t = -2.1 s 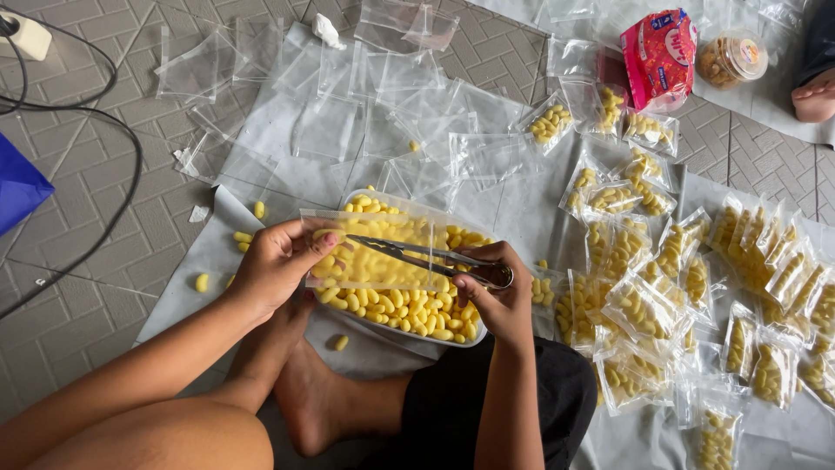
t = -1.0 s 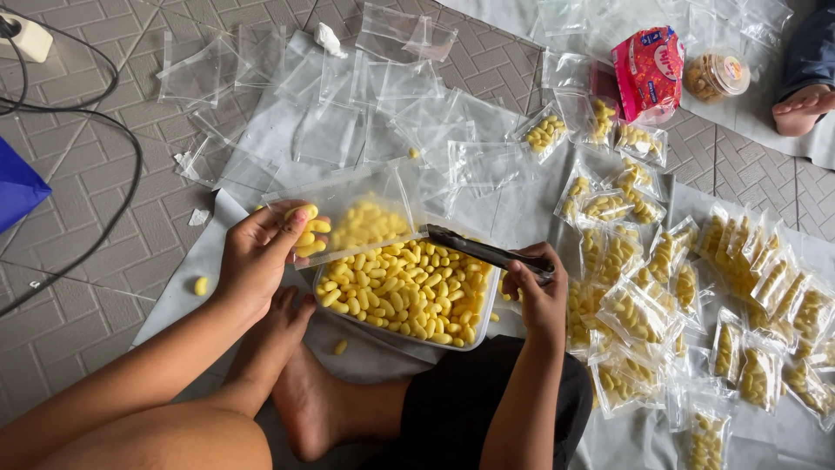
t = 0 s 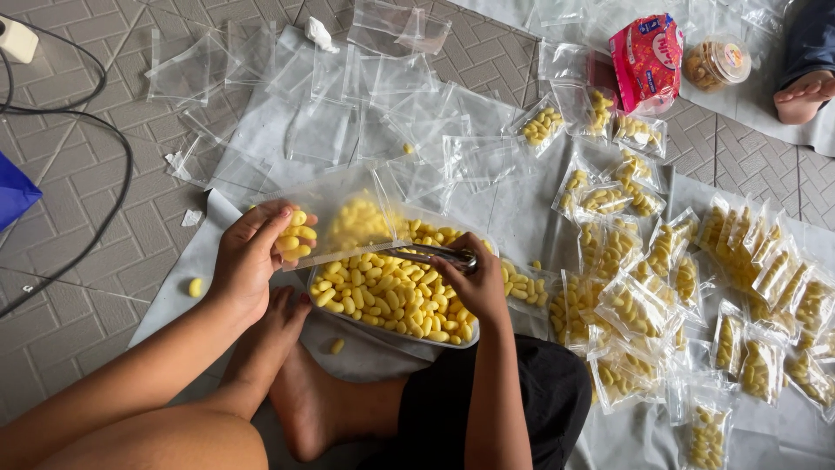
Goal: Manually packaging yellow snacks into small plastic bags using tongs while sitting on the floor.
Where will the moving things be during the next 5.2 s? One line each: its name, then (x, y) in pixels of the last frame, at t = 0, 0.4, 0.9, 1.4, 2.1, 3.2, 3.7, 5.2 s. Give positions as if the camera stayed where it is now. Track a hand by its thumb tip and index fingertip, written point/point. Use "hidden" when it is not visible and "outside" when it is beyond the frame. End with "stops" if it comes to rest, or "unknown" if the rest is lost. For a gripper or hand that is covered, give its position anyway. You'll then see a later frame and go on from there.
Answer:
metal tongs: (431, 255) (514, 262) (508, 277) (484, 260) (440, 261) (447, 248) (432, 253) (430, 268)
small clear plastic bag with yellow snacks: (337, 215) (337, 227) (344, 235) (356, 246) (362, 249) (347, 240) (352, 246) (370, 271)
yellow puffed snack piece: hidden (438, 225) (424, 253) (395, 227) (345, 231) (323, 221) (329, 224) (328, 255)
left hand: (287, 210)/(295, 208) (298, 216)/(300, 211) (307, 218)/(308, 214) (320, 230)/(325, 228) (330, 233)/(335, 229) (321, 216)/(321, 227) (329, 231)/(328, 224) (347, 262)/(350, 259)
right hand: (429, 262)/(446, 249) (546, 274)/(551, 270) (522, 285)/(539, 291) (499, 274)/(516, 279) (449, 277)/(472, 276) (478, 261)/(483, 263) (464, 262)/(471, 266) (453, 273)/(465, 277)

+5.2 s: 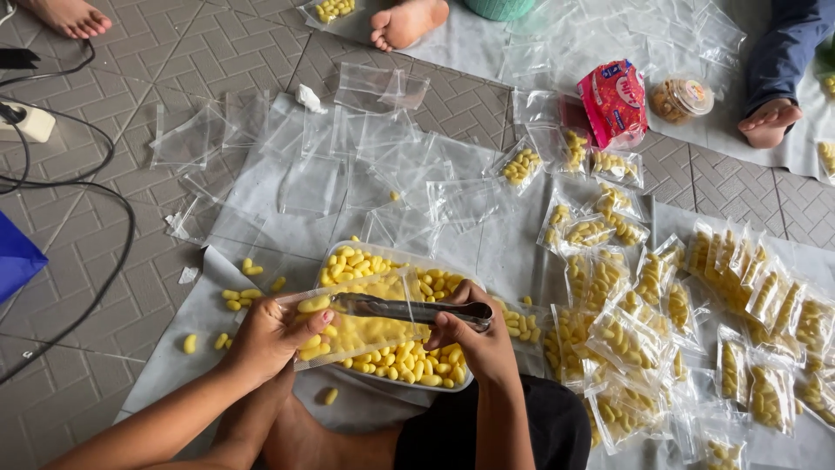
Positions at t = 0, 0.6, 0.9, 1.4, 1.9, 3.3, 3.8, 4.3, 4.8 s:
metal tongs: (412, 311) (410, 304) (466, 314) (466, 305) (461, 313) (482, 299) (500, 290) (478, 306) (456, 295)
small clear plastic bag with yellow snacks: (355, 317) (348, 310) (334, 295) (343, 295) (341, 282) (349, 289) (364, 296) (337, 273) (347, 282)
yellow puffed snack piece: (313, 304) (310, 292) (291, 280) (304, 284) hidden hidden hidden hidden hidden
left hand: (332, 310)/(335, 307) (321, 308)/(326, 296) (304, 285)/(314, 287) (314, 291)/(327, 289) (301, 277)/(316, 267) (335, 324)/(337, 291) (340, 329)/(336, 298) (332, 310)/(319, 285) (332, 319)/(324, 289)
right hand: (435, 315)/(447, 318) (438, 312)/(450, 313) (476, 313)/(494, 322) (466, 306)/(486, 317) (457, 308)/(481, 315) (474, 301)/(476, 290) (527, 299)/(509, 277) (447, 323)/(458, 287) (441, 307)/(450, 285)

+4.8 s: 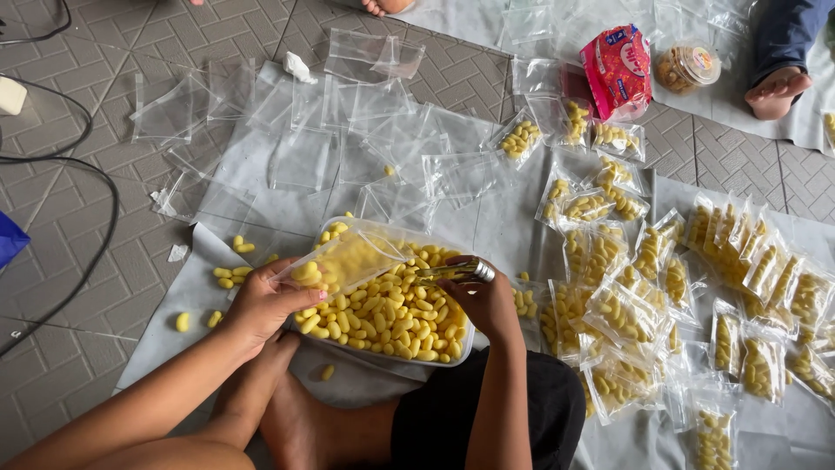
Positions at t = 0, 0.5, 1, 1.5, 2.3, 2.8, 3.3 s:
metal tongs: (454, 273) (491, 267) (483, 271) (480, 284) (468, 277) (472, 287) (475, 280)
small clear plastic bag with yellow snacks: (342, 261) (344, 272) (354, 283) (349, 276) (336, 266) (336, 278) (331, 282)
yellow puffed snack piece: hidden (409, 258) (416, 271) (409, 289) (398, 284) (393, 294) (399, 301)
left hand: (327, 298)/(319, 268) (319, 300)/(316, 269) (328, 312)/(325, 282) (313, 290)/(304, 283) (304, 283)/(297, 269) (308, 285)/(307, 276) (309, 297)/(313, 271)
right hand: (438, 286)/(448, 263) (505, 270)/(499, 252) (516, 283)/(493, 254) (509, 299)/(490, 267) (488, 284)/(472, 260) (483, 303)/(472, 271) (494, 279)/(479, 265)

